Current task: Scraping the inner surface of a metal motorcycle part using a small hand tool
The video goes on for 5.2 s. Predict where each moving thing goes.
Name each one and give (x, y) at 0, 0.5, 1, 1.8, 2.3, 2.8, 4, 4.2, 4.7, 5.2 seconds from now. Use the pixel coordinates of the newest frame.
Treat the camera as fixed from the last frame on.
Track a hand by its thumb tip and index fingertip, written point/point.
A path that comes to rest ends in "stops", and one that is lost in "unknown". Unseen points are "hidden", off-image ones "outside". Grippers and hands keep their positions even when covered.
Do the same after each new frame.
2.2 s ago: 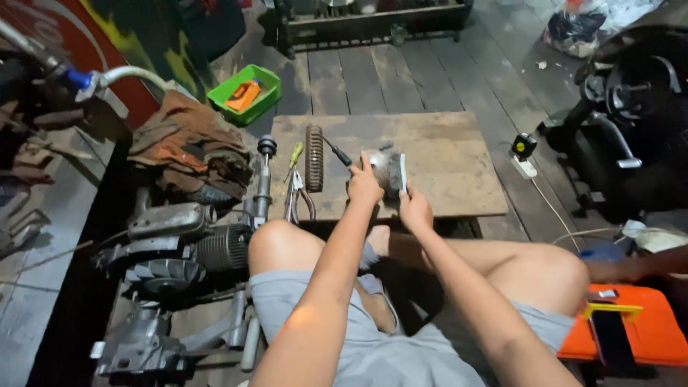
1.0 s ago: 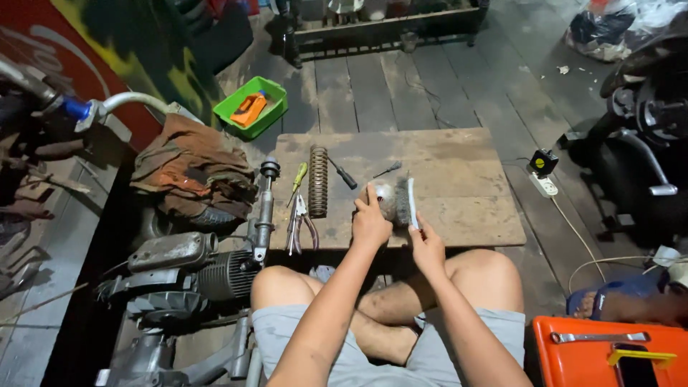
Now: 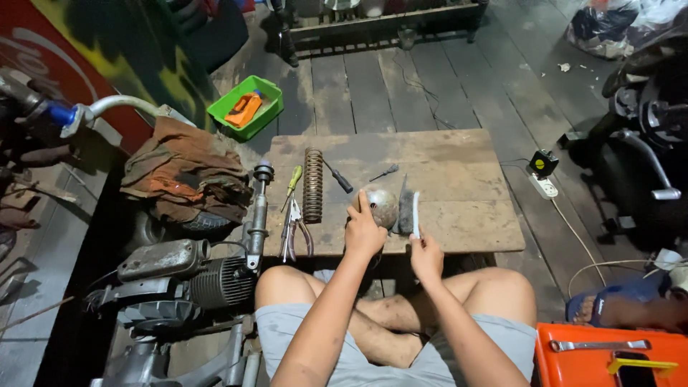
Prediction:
wire brush with white handle: (414, 216) (409, 208) (408, 206) (410, 210) (412, 210) (410, 207) (406, 206) (413, 215) (408, 206) (403, 207)

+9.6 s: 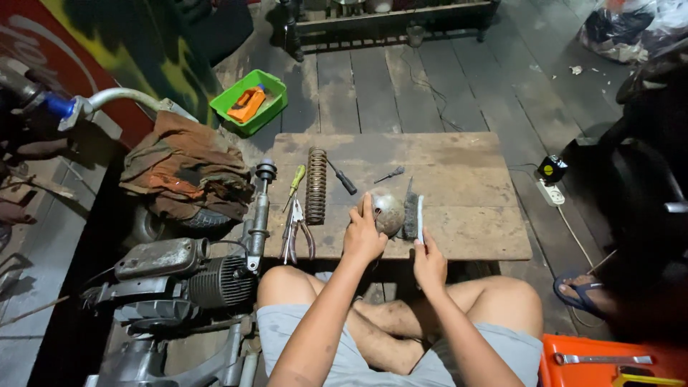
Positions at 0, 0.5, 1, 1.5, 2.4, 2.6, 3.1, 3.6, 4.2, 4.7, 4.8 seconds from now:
left hand: (380, 234)/(364, 196) (379, 235)/(363, 196) (380, 234)/(364, 196) (377, 236)/(366, 195) (366, 233)/(373, 192) (365, 229)/(374, 192) (361, 221)/(378, 190) (362, 218)/(379, 189) (362, 223)/(377, 191) stops

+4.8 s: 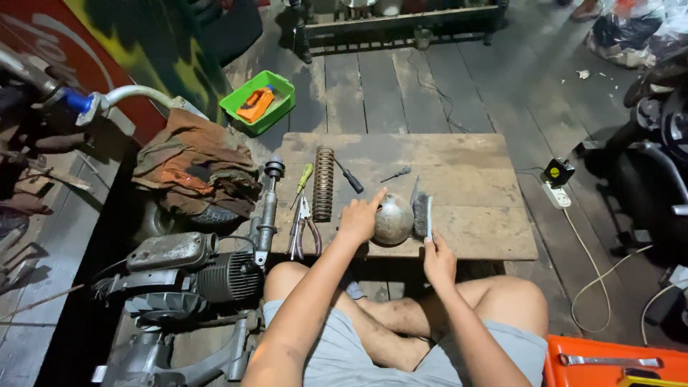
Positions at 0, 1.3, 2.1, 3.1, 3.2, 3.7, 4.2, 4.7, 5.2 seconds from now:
left hand: (368, 224)/(382, 189) (374, 230)/(376, 191) (384, 231)/(369, 192) stops

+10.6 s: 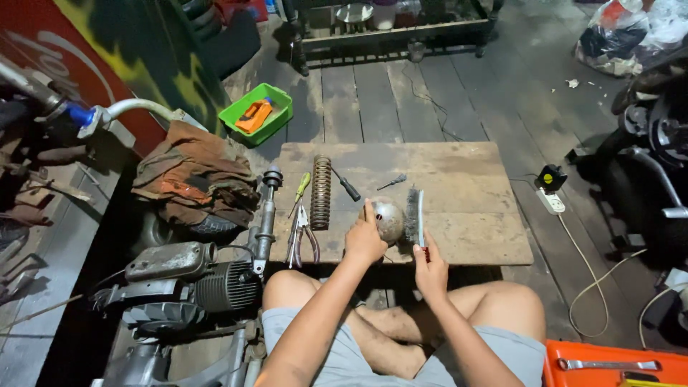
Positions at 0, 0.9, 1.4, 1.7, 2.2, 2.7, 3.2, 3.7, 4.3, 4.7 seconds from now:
wire brush with white handle: (418, 219) (416, 226) (421, 230) (418, 229) (419, 228) (411, 227) (411, 232) (410, 226) (412, 230) (411, 232)
left hand: (380, 241)/(364, 202) (395, 246)/(380, 201) (391, 248)/(375, 210) (387, 249)/(379, 208) (381, 228)/(382, 208) (381, 244)/(383, 195) (376, 232)/(385, 193) stops

